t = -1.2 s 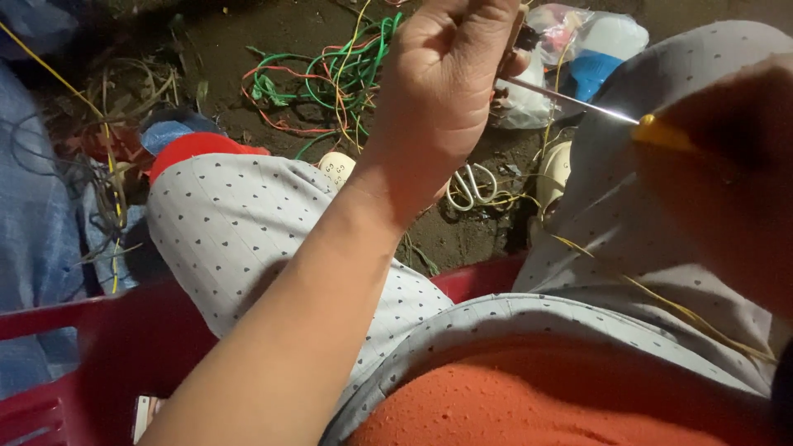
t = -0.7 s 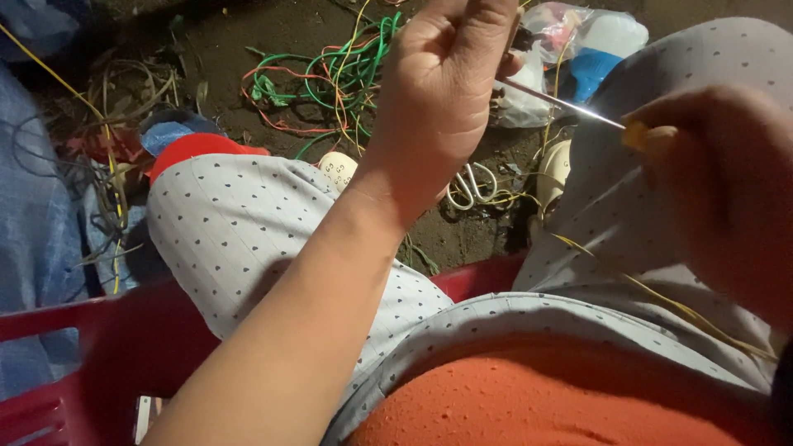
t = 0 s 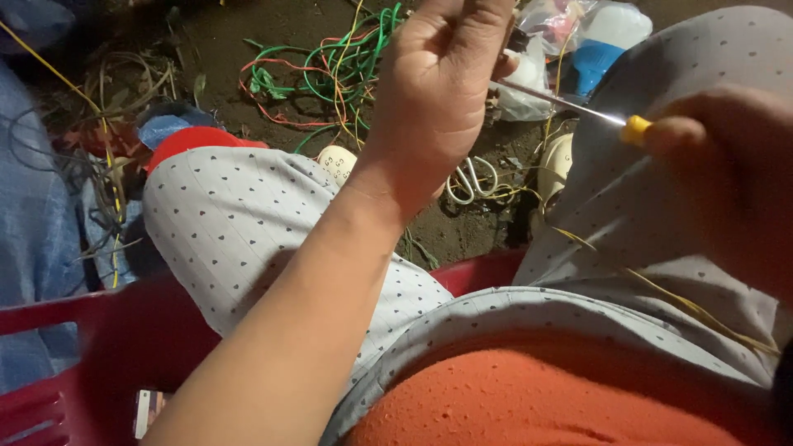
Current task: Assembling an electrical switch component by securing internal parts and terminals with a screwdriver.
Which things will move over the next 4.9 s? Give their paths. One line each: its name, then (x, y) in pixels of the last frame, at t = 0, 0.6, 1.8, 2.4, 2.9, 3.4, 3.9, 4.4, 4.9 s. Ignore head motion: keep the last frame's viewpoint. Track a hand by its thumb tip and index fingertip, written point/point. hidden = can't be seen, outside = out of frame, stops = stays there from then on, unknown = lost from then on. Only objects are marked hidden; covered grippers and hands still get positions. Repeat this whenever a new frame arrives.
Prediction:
yellow-handled screwdriver: (616, 120) (609, 123) (622, 117) (607, 138) (603, 120) (596, 142) (596, 126) (594, 155) (592, 86)
small dark electrical switch component: (512, 41) (496, 49) (516, 44) (533, 43) (504, 57) (516, 64) (506, 73) (531, 70) (493, 34)
left hand: outside/(521, 25) outside/(495, 43) outside/(515, 26) outside/(500, 65) outside/(484, 51) (507, 7)/(513, 48) (497, 2)/(504, 59) (525, 23)/outside outside
right hand: (666, 125)/(650, 139) (635, 157)/(653, 127) (634, 145)/(658, 125) (621, 125)/(661, 214) (611, 133)/(638, 124) (613, 125)/(629, 174) (609, 134)/(609, 141) (610, 140)/(626, 190) (627, 104)/(614, 98)

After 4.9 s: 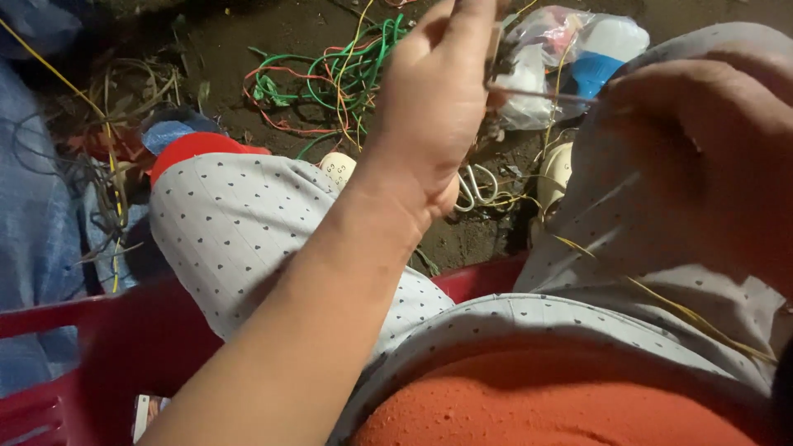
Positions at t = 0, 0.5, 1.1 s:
yellow-handled screwdriver: (590, 102) (589, 120) (575, 109)
small dark electrical switch component: (496, 52) (510, 56) (506, 68)
left hand: outside/(505, 18) outside/(491, 65) (487, 1)/(515, 39)
right hand: (623, 119)/(610, 113) (620, 133)/(601, 127) (605, 104)/(586, 100)

